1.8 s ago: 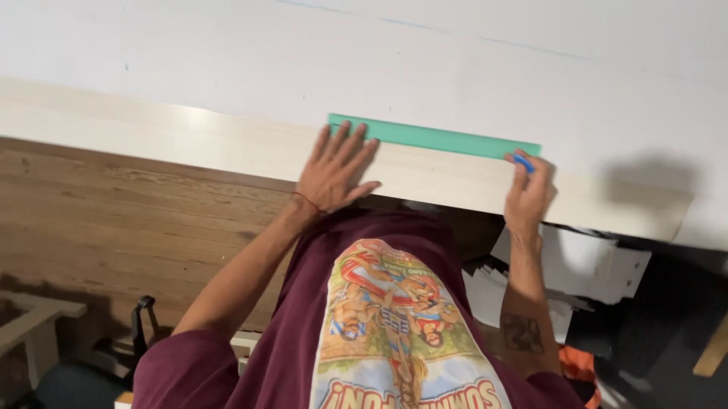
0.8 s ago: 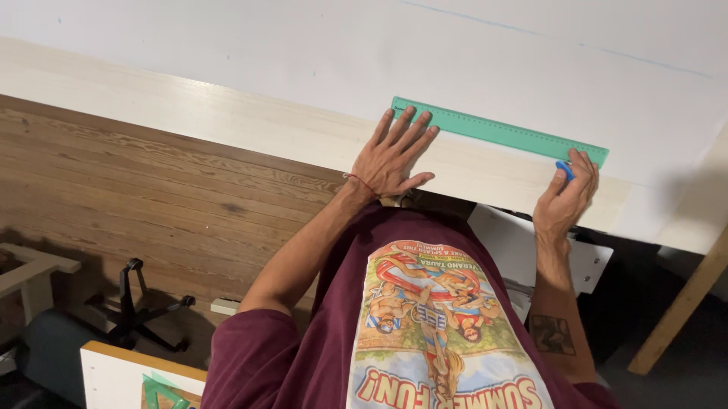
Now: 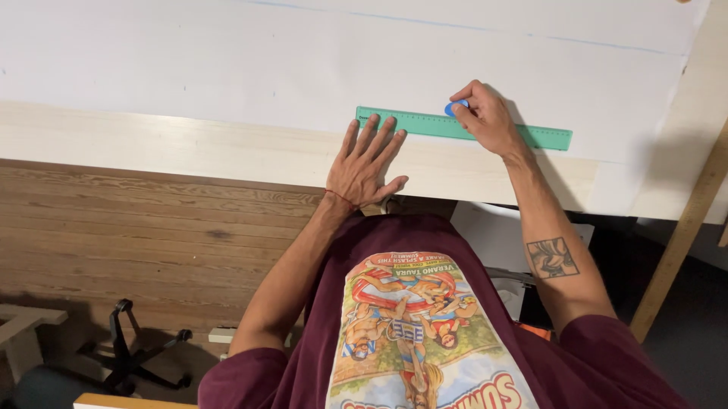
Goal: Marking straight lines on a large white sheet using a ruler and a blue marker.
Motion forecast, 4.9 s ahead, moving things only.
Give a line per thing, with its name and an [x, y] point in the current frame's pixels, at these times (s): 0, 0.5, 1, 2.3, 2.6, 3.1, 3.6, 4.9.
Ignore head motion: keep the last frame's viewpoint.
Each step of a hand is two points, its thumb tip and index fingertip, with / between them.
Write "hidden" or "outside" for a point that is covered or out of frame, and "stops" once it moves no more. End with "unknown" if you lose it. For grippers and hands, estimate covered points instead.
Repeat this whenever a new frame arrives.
green plastic ruler: [463, 128] [463, 127] [461, 129] [482, 136] [548, 135] stops
blue marking chalk: [456, 108] [456, 111] [458, 112] [539, 132] [590, 146] [590, 150] [565, 116] [534, 115]
left hand: [410, 178]/[407, 131] [409, 177]/[407, 130] [410, 179]/[406, 132] [423, 181]/[425, 140] [490, 181]/[487, 138] [496, 181]/[492, 135] stops
right hand: [456, 106]/[454, 100] [454, 112]/[452, 104] [454, 113]/[454, 105] [537, 131]/[542, 129] [588, 145]/[586, 135] [586, 150]/[584, 141] [562, 118]/[571, 107] [527, 114]/[531, 107]

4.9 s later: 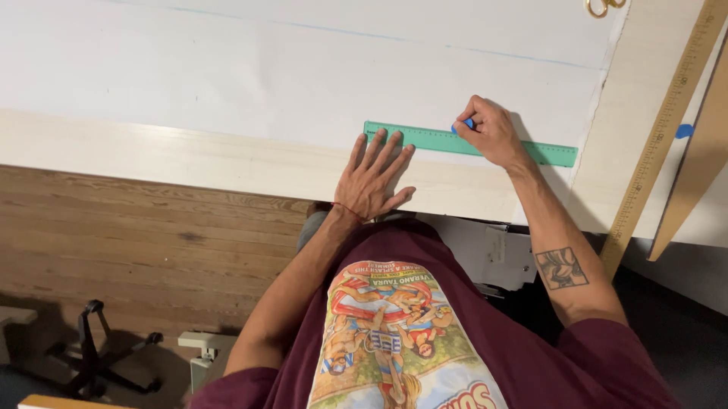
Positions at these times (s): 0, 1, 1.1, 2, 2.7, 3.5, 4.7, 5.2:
green plastic ruler: [469, 144] [470, 144] [471, 145] [469, 143] [469, 142] [470, 142] [454, 156] [507, 150]
blue marking chalk: [463, 126] [463, 124] [467, 119] [546, 134] [544, 135] [541, 134] [507, 202] [556, 201]
left hand: [417, 189]/[415, 146] [417, 190]/[416, 147] [418, 189]/[416, 147] [417, 189]/[416, 146] [416, 187]/[417, 145] [417, 188]/[419, 145] [434, 163]/[424, 125] [518, 157]/[536, 97]
right hand: [456, 124]/[460, 118] [456, 122]/[461, 116] [462, 116]/[466, 113] [541, 134]/[550, 134] [537, 135]/[548, 136] [535, 135]/[537, 126] [499, 201]/[500, 193] [554, 200]/[555, 198]

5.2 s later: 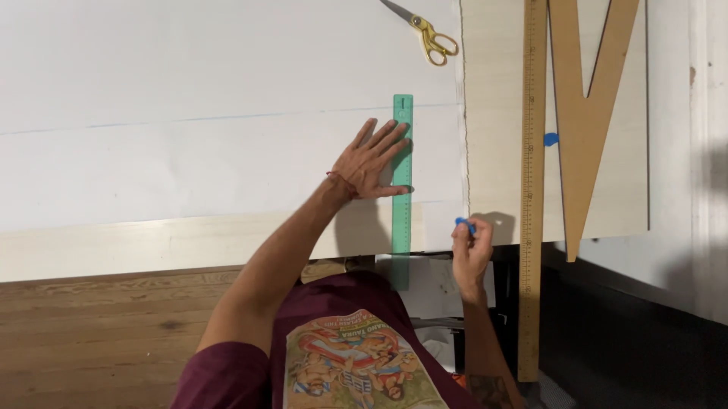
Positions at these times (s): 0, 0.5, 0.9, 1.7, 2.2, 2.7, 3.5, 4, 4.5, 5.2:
green plastic ruler: [402, 190] [412, 186] [412, 183] [411, 184] [408, 184] [407, 183] [366, 188] [328, 199] stops
blue marking chalk: [465, 226] [474, 219] [482, 217] [451, 129] [422, 104] [424, 139] [457, 192] [445, 196] [443, 189] [365, 130]
left hand: [412, 194]/[412, 140] [416, 197]/[418, 138] [413, 196]/[415, 136] [411, 198]/[414, 137] [409, 198]/[413, 138] [411, 195]/[413, 136] [371, 199]/[364, 142] [327, 211]/[330, 149] stops
right hand: [462, 226]/[465, 223] [474, 220]/[475, 218] [482, 218]/[482, 217] [450, 126]/[454, 124] [420, 96]/[425, 101] [415, 132]/[421, 139] [459, 189]/[459, 189] [446, 194]/[449, 193] [445, 187]/[447, 187] [363, 127]/[366, 124]

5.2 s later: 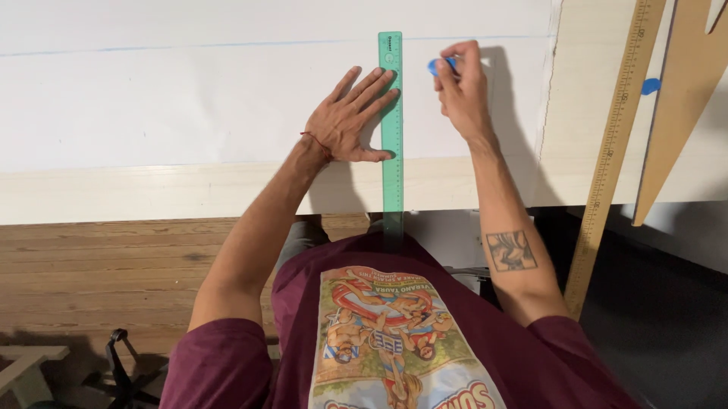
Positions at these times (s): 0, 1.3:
blue marking chalk: [441, 66] [412, 160]
right hand: [440, 61]/[443, 58] [404, 159]/[408, 161]

